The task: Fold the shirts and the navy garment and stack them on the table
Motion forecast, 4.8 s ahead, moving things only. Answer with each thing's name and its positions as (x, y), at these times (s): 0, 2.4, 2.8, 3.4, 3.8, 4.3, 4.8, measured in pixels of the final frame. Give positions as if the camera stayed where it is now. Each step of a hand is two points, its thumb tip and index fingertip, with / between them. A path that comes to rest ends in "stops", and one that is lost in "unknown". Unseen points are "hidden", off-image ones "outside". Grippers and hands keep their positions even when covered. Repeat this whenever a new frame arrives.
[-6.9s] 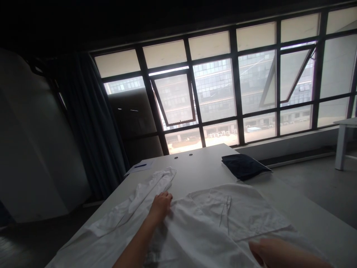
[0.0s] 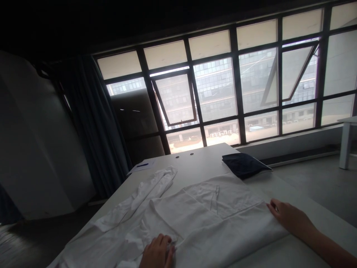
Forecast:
white shirt: (209, 223) (219, 233) (219, 233) (215, 232) stops
right hand: (269, 205)/(274, 212) (261, 242)/(250, 218) (260, 239)/(251, 216) (251, 231)/(243, 213) (242, 250)/(232, 224) (276, 242)/(266, 221) (253, 189)/(253, 187)

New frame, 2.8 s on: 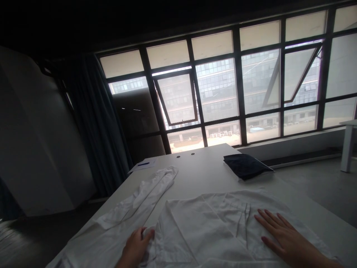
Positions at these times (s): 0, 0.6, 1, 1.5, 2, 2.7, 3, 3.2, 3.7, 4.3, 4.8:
white shirt: (222, 233) (219, 231) (220, 231) (217, 232) (219, 232) (219, 226) (220, 233) (220, 236) (221, 235) (222, 240) (222, 241)
right hand: (264, 239)/(254, 217) (255, 232)/(247, 213) (246, 250)/(235, 224) (279, 243)/(269, 222) (256, 190)/(256, 188) (252, 177)/(253, 177) (271, 188)/(268, 188) (277, 205)/(277, 212) (272, 208)/(272, 207) (276, 207)/(275, 210) (278, 213)/(272, 208)

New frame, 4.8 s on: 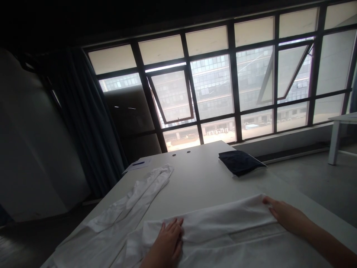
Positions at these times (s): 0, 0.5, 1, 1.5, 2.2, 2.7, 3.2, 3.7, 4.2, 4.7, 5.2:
left hand: (179, 242)/(188, 226) (201, 262)/(205, 234) (203, 255)/(210, 238) (200, 254)/(208, 238) (168, 234)/(170, 223) (148, 224)/(150, 219) (146, 226)/(149, 221) (137, 224)/(138, 231) (142, 223)/(139, 235) (174, 229)/(175, 214) (181, 230)/(174, 213)

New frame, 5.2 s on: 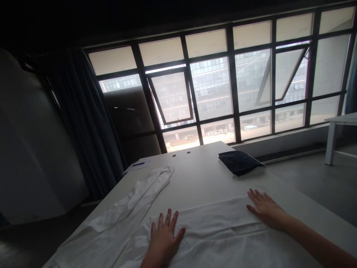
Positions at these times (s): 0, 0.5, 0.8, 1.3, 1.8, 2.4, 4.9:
white shirt: (216, 235) (217, 235) (216, 235) (218, 234) (218, 235) (217, 230) (232, 217)
left hand: (184, 227)/(177, 212) (184, 228)/(176, 211) (184, 228)/(175, 212) (199, 237)/(198, 217) (185, 243)/(178, 220) (196, 255)/(191, 231) (179, 193)/(178, 188)
right hand: (247, 206)/(246, 194) (197, 225)/(196, 207) (234, 211)/(231, 196) (232, 215)/(226, 201) (229, 231)/(222, 210) (222, 240)/(220, 216) (199, 189)/(195, 195)

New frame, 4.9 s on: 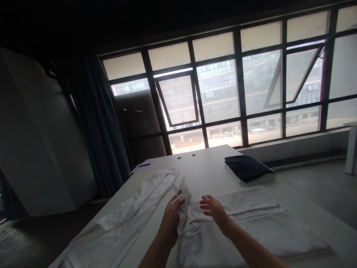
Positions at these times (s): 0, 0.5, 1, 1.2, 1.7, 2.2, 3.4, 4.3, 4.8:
white shirt: (240, 227) (250, 227) (246, 225) (247, 226) (247, 229) (247, 232) (248, 235) (248, 237) (250, 238)
left hand: (185, 197)/(184, 192) (228, 236)/(222, 217) (198, 255)/(194, 254) (191, 254)/(196, 254) (196, 266)/(196, 267) outside outside/(187, 267) outside outside
right hand: (205, 194)/(201, 200) (218, 202)/(219, 198) (215, 262)/(213, 252) (218, 257)/(214, 252) (226, 253)/(221, 258) (232, 267)/outside outside outside outside

